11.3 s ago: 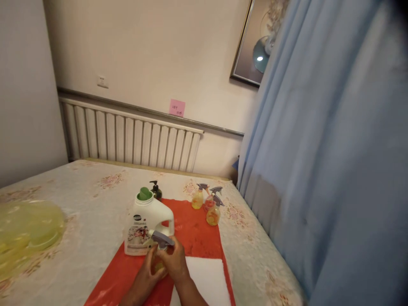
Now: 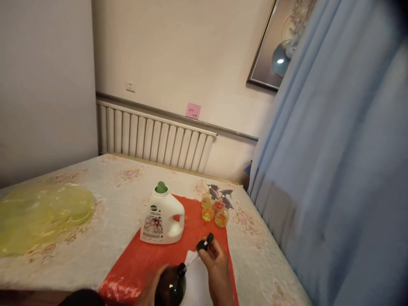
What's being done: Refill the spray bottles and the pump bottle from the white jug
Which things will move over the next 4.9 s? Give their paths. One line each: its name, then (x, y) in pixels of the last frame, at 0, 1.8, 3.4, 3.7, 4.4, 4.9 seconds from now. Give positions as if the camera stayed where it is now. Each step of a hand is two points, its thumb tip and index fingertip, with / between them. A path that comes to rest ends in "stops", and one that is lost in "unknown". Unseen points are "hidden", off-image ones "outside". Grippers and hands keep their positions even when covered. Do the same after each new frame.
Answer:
white jug with green spout: (162, 218) (162, 218) (176, 199) (192, 214) (207, 242) (208, 239)
dark green pump bottle: (170, 286) (161, 258) (161, 260) (161, 259) (165, 245) (174, 237)
black pump head with tube: (203, 245) hidden (195, 244) stops
left hand: outside/(167, 264) (157, 274)/(153, 245) (157, 273)/(153, 247) (158, 272)/(153, 246) (164, 257)/(161, 233) (170, 250)/(174, 226)

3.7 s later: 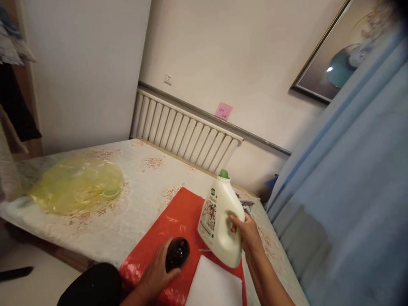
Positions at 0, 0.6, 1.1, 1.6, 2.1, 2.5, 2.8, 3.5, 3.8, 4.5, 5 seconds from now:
white jug with green spout: (221, 221) (238, 258) (235, 252) (229, 249) (226, 248) (227, 248) (225, 247) (227, 247) (227, 246) stops
dark green pump bottle: (177, 254) (183, 242) (191, 236) stops
left hand: (173, 267)/(171, 239) (181, 253)/(181, 228) (186, 247)/(193, 225) (186, 246)/(192, 220) (187, 245)/(194, 223) stops
right hand: (229, 215)/(232, 216) (247, 250)/(250, 257) (251, 256)/(255, 268) (246, 247)/(245, 257) (238, 241)/(235, 243) (235, 239)/(233, 240) (232, 237)/(231, 239) (232, 234)/(230, 235) (232, 233)/(230, 234) (229, 229)/(229, 234) (230, 229)/(230, 234)

